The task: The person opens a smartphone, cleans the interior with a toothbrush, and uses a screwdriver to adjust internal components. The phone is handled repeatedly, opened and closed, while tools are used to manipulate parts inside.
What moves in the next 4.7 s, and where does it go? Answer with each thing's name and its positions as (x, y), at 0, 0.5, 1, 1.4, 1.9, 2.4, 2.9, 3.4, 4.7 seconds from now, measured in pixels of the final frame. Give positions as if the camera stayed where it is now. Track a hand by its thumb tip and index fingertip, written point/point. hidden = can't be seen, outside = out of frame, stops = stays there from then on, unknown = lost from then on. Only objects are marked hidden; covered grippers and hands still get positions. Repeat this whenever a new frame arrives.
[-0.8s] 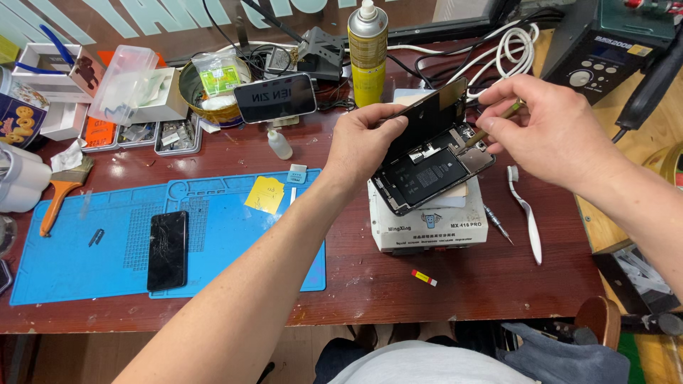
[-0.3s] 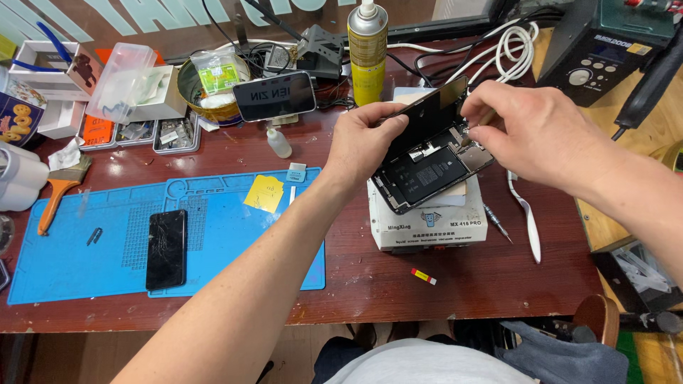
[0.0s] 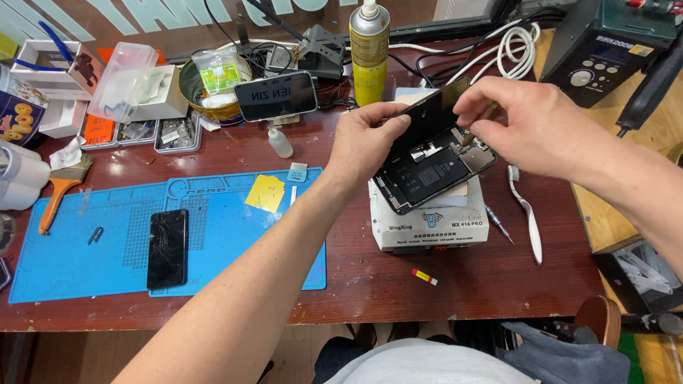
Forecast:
thin olive-green pry tool: (481, 122) (482, 121) (485, 120) (496, 115) (507, 106) hidden hidden hidden hidden
right hand: (468, 126)/(462, 111) (469, 124)/(461, 107) (477, 119)/(461, 108) (486, 113)/(475, 97) (500, 100)/(496, 78) (472, 129)/(469, 120) (461, 138)/(467, 129) (461, 136)/(457, 123) (486, 127)/(485, 117)

